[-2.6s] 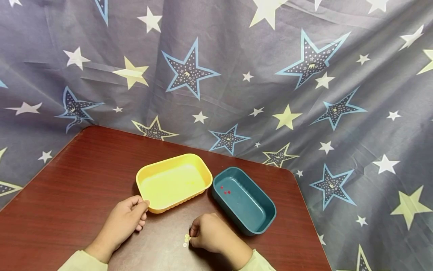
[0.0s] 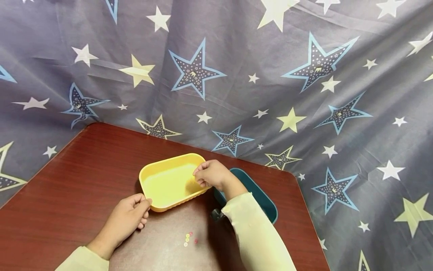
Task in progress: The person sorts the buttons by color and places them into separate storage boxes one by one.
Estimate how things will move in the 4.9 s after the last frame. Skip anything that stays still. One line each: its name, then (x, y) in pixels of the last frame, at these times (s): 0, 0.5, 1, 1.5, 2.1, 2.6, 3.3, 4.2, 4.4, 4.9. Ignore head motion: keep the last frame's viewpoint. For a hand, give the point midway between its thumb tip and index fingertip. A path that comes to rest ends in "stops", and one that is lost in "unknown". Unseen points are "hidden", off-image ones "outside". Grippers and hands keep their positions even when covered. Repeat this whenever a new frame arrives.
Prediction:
small red button: (191, 233) (191, 233) (191, 233) (191, 233) hidden hidden (191, 233) (214, 203) (219, 197) (232, 184)
right hand: (191, 177) (192, 180) (198, 212) (190, 233) (190, 234) (188, 236) (190, 234) (210, 202) (215, 196) (228, 183)

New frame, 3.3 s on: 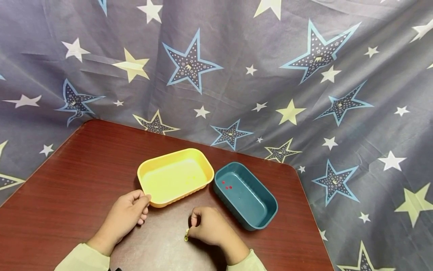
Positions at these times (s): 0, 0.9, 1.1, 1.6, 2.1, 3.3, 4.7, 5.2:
small red button: (190, 228) (213, 198) (218, 192) (231, 179) hidden hidden (228, 185) (228, 185)
right hand: (190, 229) (209, 197) (214, 191) (227, 178) (228, 175) (199, 210) (187, 229) (187, 231)

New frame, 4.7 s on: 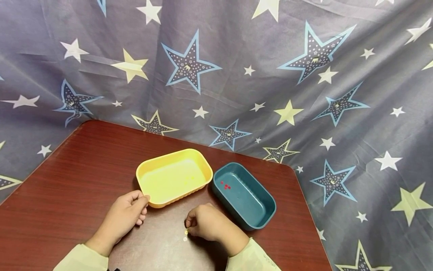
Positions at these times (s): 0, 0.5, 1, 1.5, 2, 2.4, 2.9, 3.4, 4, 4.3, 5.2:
small yellow button: (186, 230) (186, 231) (187, 227) (198, 205) (202, 181) (199, 173) hidden hidden hidden hidden hidden
right hand: (186, 229) (185, 231) (187, 227) (196, 205) (198, 179) (194, 172) (193, 174) (197, 192) (184, 230) (183, 233) (183, 233)

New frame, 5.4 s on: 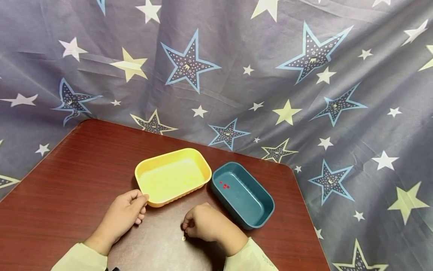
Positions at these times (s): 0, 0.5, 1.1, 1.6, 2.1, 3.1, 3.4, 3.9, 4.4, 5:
small yellow button: (184, 232) (208, 200) (228, 181) (228, 176) (220, 171) (202, 172) hidden hidden hidden hidden
right hand: (183, 229) (205, 200) (223, 181) (224, 176) (215, 171) (198, 173) (202, 184) (193, 231) (191, 236) (192, 238)

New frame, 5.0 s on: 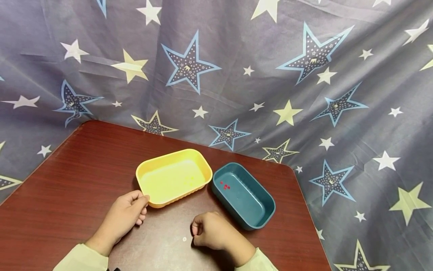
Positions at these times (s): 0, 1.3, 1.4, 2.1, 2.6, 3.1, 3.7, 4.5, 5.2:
small red button: (194, 236) (226, 181) (229, 178) hidden hidden (223, 185) (223, 185) (223, 185) hidden
small pale yellow button: (184, 239) (184, 239) (184, 239) (184, 239) (184, 239) (184, 239) (183, 238) (192, 215) (200, 195)
right hand: (192, 238) (223, 179) (225, 177) (224, 176) (219, 181) (195, 217) (181, 237) (181, 239) (196, 197)

